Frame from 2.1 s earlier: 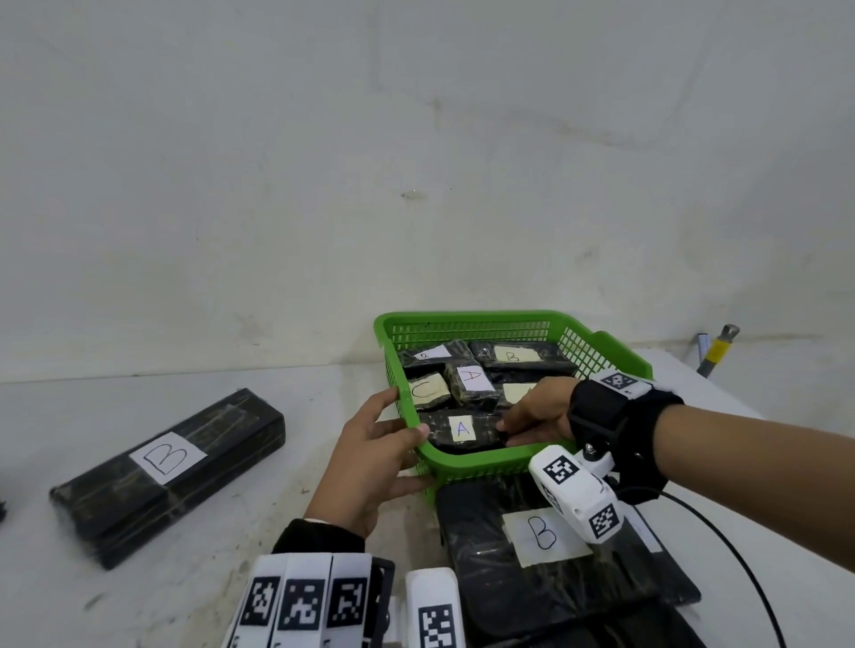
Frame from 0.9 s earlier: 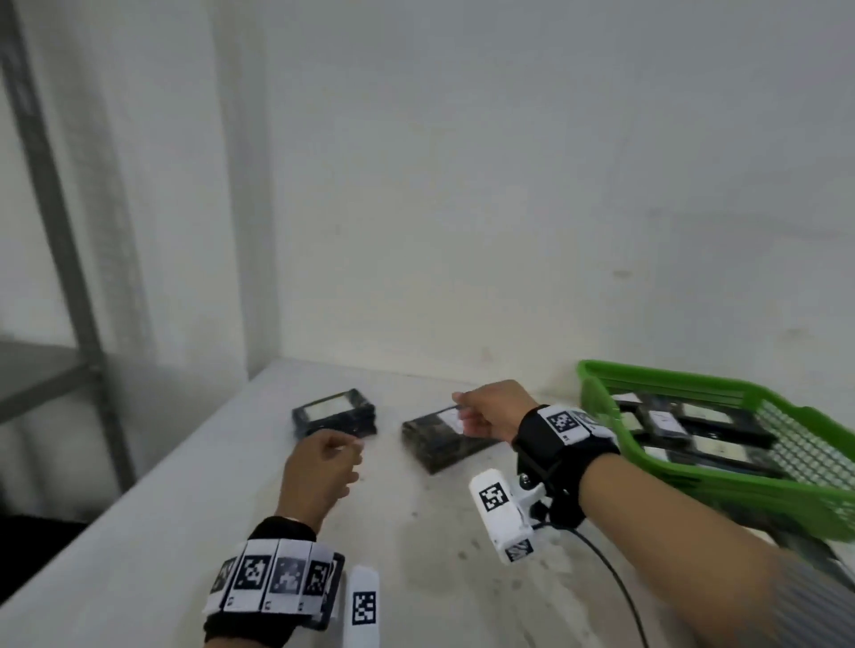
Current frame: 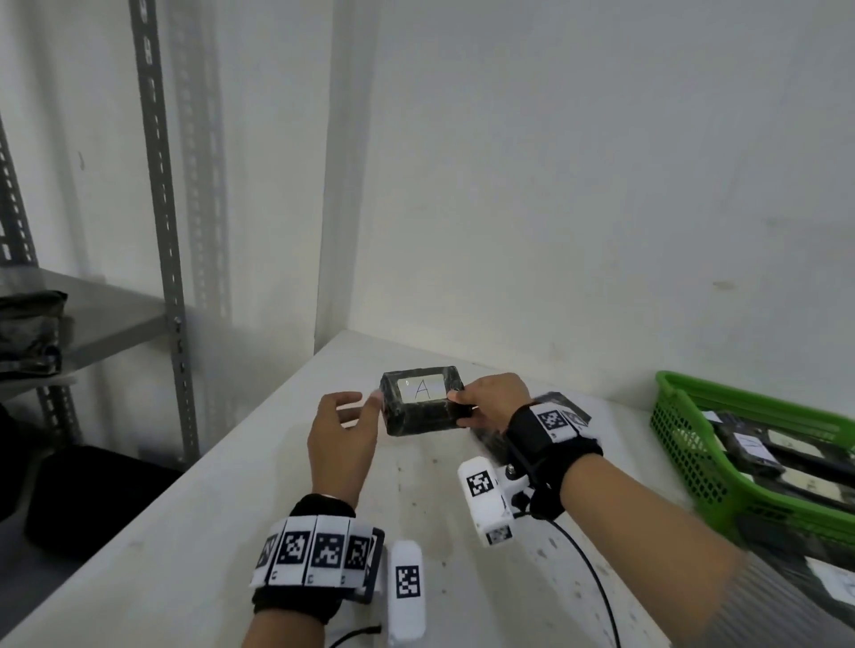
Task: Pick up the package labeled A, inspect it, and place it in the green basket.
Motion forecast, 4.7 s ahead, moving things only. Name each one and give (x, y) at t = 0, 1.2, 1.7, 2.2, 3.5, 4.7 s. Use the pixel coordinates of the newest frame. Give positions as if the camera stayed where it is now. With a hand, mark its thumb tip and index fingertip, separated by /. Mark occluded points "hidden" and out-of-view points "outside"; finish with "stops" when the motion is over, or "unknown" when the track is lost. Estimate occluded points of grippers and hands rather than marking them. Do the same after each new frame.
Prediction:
black package with wide A label: (423, 399) (589, 494) (592, 481) (578, 484) (582, 501) (586, 507)
left hand: (380, 388)/(368, 394) (608, 484)/(613, 491) (610, 516)/(601, 469) (589, 515)/(582, 479) (615, 528)/(589, 499) (617, 541)/(598, 503)
right hand: (453, 397)/(459, 392) (716, 515)/(658, 501) (699, 539)/(682, 507) (663, 531)/(663, 478) (715, 525)/(650, 511) (659, 537)/(693, 565)

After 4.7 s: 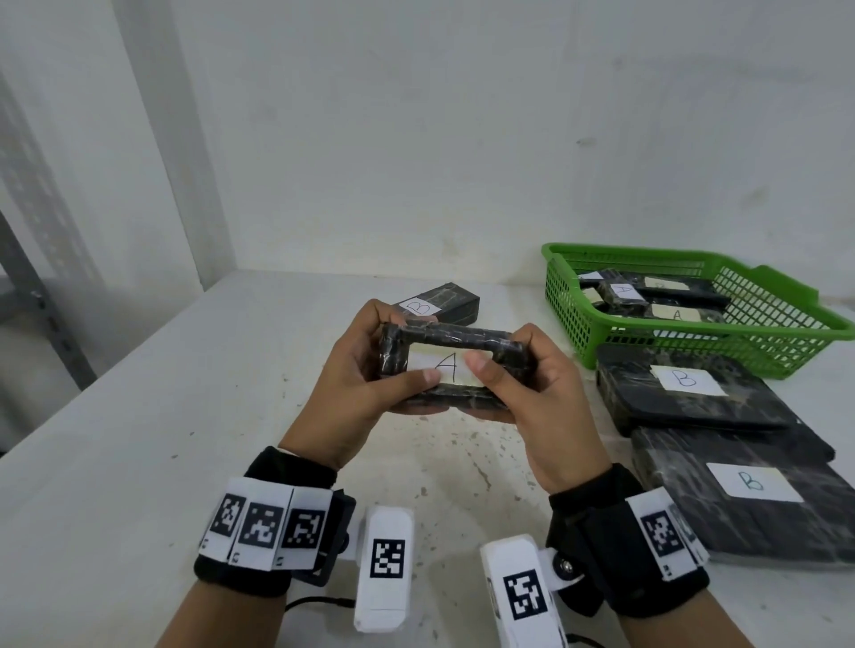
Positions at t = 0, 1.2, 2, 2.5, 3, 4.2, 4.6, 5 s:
black package with wide A label: (450, 366) (445, 350) (456, 358) (456, 358) (453, 360) (461, 356) (450, 345) (451, 362)
left hand: (438, 372)/(414, 341) (396, 319)/(418, 310) (419, 328)/(432, 326) (428, 335)/(433, 342) (440, 335)/(425, 347) (436, 332)/(425, 314) (424, 329)/(416, 300) (413, 329)/(426, 318)
right hand: (471, 358)/(498, 373) (511, 328)/(480, 315) (508, 333)/(497, 338) (509, 333)/(488, 335) (475, 351)/(479, 339) (502, 337)/(510, 294) (487, 345)/(484, 301) (493, 342)/(468, 326)

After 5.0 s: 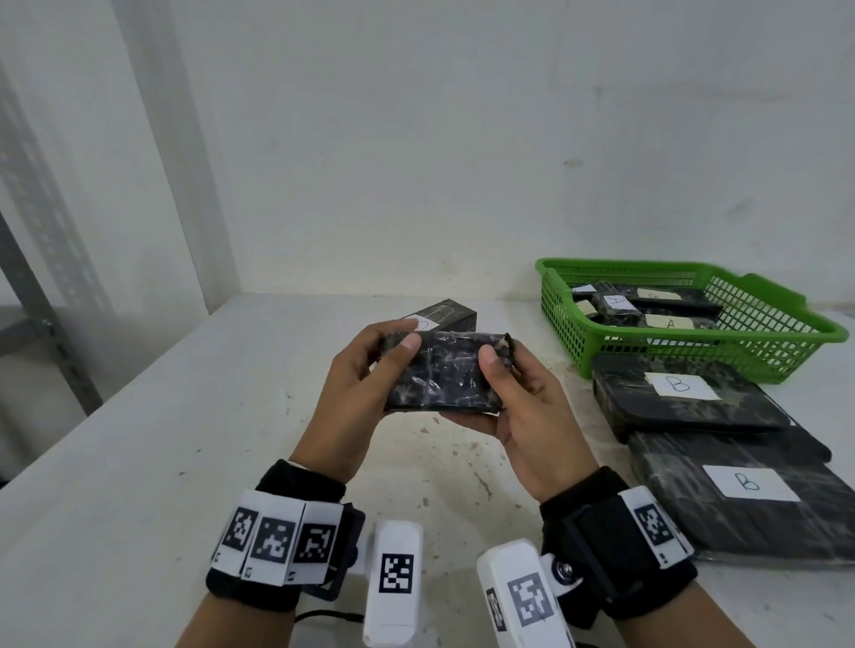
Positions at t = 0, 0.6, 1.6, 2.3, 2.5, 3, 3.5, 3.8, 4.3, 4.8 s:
black package with wide A label: (448, 371) (449, 383) (454, 387) (455, 378) (449, 366) (446, 359) (445, 353) (453, 356) (459, 355) (467, 364)
left hand: (410, 341)/(423, 331) (418, 346)/(433, 347) (427, 357)/(440, 348) (431, 373)/(433, 337) (423, 363)/(421, 328) (418, 375)/(406, 305) (413, 332)/(425, 328) (429, 341)/(429, 334) (426, 338)/(435, 336) (409, 331)/(442, 340)
right hand: (487, 350)/(463, 336) (508, 335)/(459, 343) (488, 342)/(473, 355) (466, 366)/(470, 340) (463, 372)/(477, 333) (507, 336)/(479, 322) (495, 345)/(487, 309) (496, 341)/(476, 326) (507, 332)/(486, 319) (503, 340)/(488, 347)

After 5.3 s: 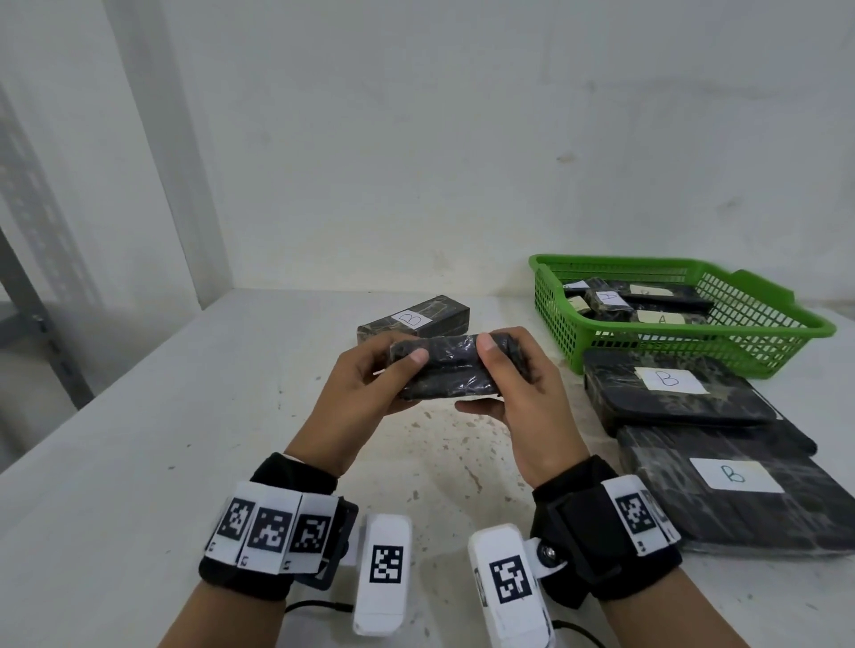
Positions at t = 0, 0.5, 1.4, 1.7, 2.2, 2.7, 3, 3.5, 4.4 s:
black package with wide A label: (454, 366) (454, 365) (437, 348) (442, 354) (448, 370) (464, 365) (458, 359) (459, 363) (447, 351)
left hand: (422, 352)/(433, 352) (424, 364)/(430, 350) (394, 343)/(388, 311) (415, 343)/(420, 317) (431, 361)/(431, 331) (442, 367)/(439, 343) (430, 359)/(429, 344) (431, 360)/(429, 343) (410, 381)/(426, 325)
right hand: (482, 339)/(475, 350) (462, 349)/(476, 341) (500, 325)/(456, 331) (481, 334)/(455, 343) (468, 347)/(443, 339) (475, 338)/(444, 341) (471, 337)/(441, 336) (472, 336)/(446, 337) (463, 359)/(474, 319)

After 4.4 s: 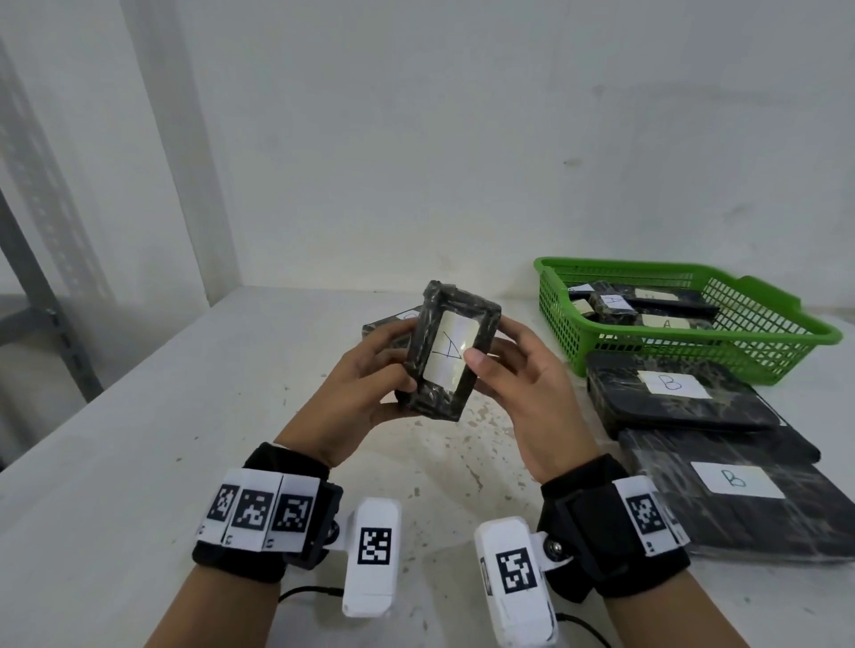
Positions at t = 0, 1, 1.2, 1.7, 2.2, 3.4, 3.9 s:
black package with wide A label: (450, 350) (445, 355) (444, 353) (450, 369) (457, 369) (446, 340) (567, 309)
left hand: (413, 379)/(430, 325) (431, 357)/(437, 330) (426, 352)/(436, 329) (429, 350)/(436, 346) (430, 346)/(436, 348) (382, 331)/(415, 333) (473, 324)/(486, 341)
right hand: (465, 359)/(477, 319) (465, 338)/(441, 330) (484, 328)/(441, 327) (472, 327)/(439, 341) (452, 347)/(442, 339) (488, 344)/(481, 335) (609, 311)/(604, 306)

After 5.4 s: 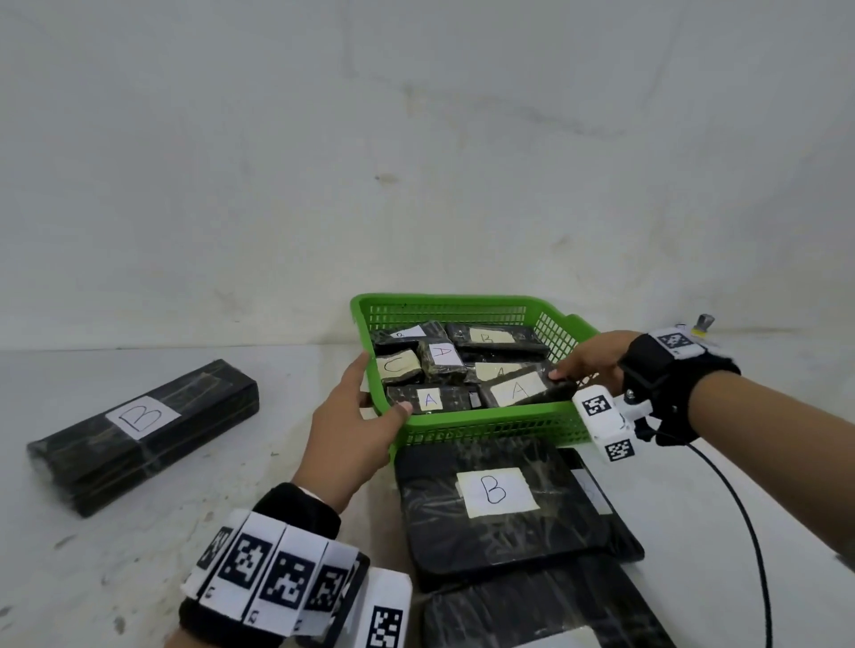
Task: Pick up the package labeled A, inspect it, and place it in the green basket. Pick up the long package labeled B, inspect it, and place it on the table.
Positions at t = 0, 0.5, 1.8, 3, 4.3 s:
black package with wide A label: (524, 387) (512, 394) stops
long black package labeled B: (146, 433) (146, 433) (143, 429) outside outside
left hand: (406, 398)/(372, 342) (406, 398)/(372, 342) (144, 454)/(45, 401) outside outside
right hand: (554, 382)/(568, 383) (535, 382)/(548, 379) (303, 476)/(299, 473) (283, 560)/(258, 578) (246, 605)/(248, 521)

